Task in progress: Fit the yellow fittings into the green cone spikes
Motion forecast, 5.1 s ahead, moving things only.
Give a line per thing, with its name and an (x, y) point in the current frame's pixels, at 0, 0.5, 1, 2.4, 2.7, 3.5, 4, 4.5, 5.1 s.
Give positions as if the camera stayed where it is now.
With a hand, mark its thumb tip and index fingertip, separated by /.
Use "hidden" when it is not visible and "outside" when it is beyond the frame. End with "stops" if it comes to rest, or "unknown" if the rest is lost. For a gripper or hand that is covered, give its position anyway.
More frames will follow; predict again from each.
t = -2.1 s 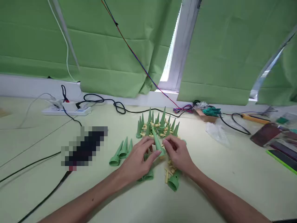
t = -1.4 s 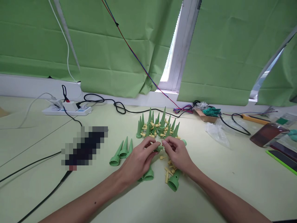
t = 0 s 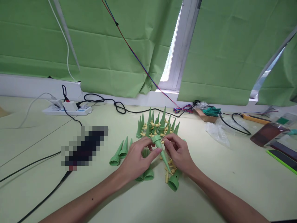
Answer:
left hand: (161, 147)/(153, 153) (161, 151)/(154, 153) (158, 150)/(159, 147) (158, 144)/(155, 153) (159, 148)/(154, 154) (156, 149)/(162, 146) (154, 144)/(155, 144) (159, 146)/(154, 154) (159, 150)/(157, 144)

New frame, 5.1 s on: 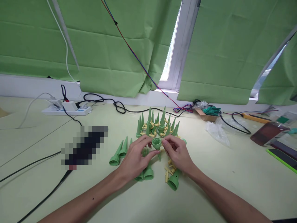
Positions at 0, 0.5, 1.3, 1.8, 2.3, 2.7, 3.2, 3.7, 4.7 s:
left hand: (158, 150)/(157, 144) (150, 151)/(157, 149) (157, 143)/(153, 154) (158, 146)/(153, 153) (157, 150)/(161, 146) (156, 146)/(157, 144) (159, 145)/(153, 155) (161, 150)/(154, 151) (150, 149)/(154, 147)

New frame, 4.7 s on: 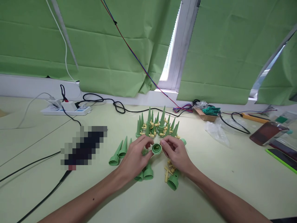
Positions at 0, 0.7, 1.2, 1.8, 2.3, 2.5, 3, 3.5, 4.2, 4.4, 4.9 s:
green cone spike: (157, 149) (157, 146) (158, 143) (158, 147) (157, 146) (157, 145) (157, 145) (154, 143) stops
yellow valve fitting: (161, 144) (161, 143) (162, 144) (162, 145) (161, 146) (160, 147) (160, 147) (158, 149) (158, 151) stops
left hand: (150, 149)/(154, 147) (156, 142)/(152, 154) (160, 147)/(155, 154) (156, 149)/(164, 143) (157, 149)/(160, 151) (159, 148)/(159, 152) (157, 148)/(155, 153) (155, 141)/(153, 152) (156, 142)/(155, 153) (157, 140)/(155, 151) (158, 145)/(152, 153)
right hand: (161, 140)/(163, 149) (163, 140)/(162, 147) (163, 140)/(164, 148) (161, 140)/(163, 149) (161, 141)/(162, 150) (162, 143)/(162, 150) (161, 142)/(163, 150) (155, 150)/(162, 154) (154, 153)/(160, 157) (153, 154)/(164, 159) (152, 156)/(166, 164)

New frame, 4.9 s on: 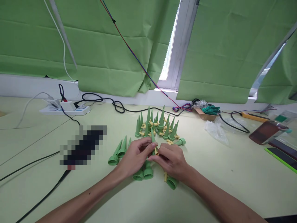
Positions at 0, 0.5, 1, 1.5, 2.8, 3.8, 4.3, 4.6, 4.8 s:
left hand: (157, 144)/(151, 152) (155, 139)/(152, 152) (156, 141)/(151, 151) (156, 147)/(150, 152) (155, 146)/(151, 153) (155, 148)/(160, 148) (153, 144)/(155, 148) stops
right hand: (151, 156)/(165, 163) (150, 157)/(164, 164) (151, 156)/(164, 162) (164, 136)/(170, 146) (161, 147)/(158, 149) (160, 143)/(161, 147) (159, 146)/(157, 144) stops

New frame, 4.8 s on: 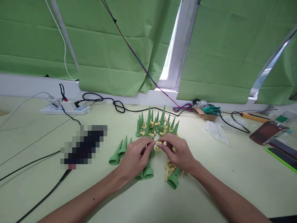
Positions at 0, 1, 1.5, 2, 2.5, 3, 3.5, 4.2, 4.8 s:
green cone spike: (151, 147) (151, 145) (147, 138) (149, 140) (150, 142) (150, 144) (151, 145) (152, 147) (151, 145)
yellow valve fitting: (157, 148) (157, 147) (154, 139) (155, 141) (155, 142) (155, 144) (155, 144) (156, 147) (155, 144)
small yellow screw cap: (159, 142) (162, 137) (162, 138) (159, 141) (158, 142) (158, 143) (158, 144) (160, 146) (159, 143)
left hand: (153, 143)/(155, 148) (153, 147)/(152, 151) (150, 141)/(150, 141) (152, 142)/(152, 144) (153, 144)/(155, 143) (153, 145)/(157, 144) (154, 145)/(157, 145) (155, 147)/(161, 147) (153, 145)/(158, 144)
right hand: (161, 144)/(159, 144) (163, 137)/(161, 137) (163, 138)/(161, 138) (160, 141)/(158, 141) (160, 143)/(158, 143) (159, 143)/(157, 143) (159, 143)/(158, 146) (160, 140)/(165, 153) (160, 143)/(158, 145)

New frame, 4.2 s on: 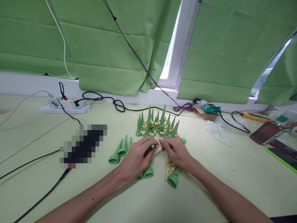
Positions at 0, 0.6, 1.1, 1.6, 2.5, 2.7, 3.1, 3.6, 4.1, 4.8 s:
right hand: (161, 139)/(166, 153) (160, 142)/(158, 144) (161, 141)/(165, 152) (160, 143)/(157, 141) (161, 141)/(166, 150) (160, 141)/(164, 150) (160, 144)/(157, 144) (159, 145)/(160, 148) (159, 145)/(159, 149) (159, 145)/(157, 146)

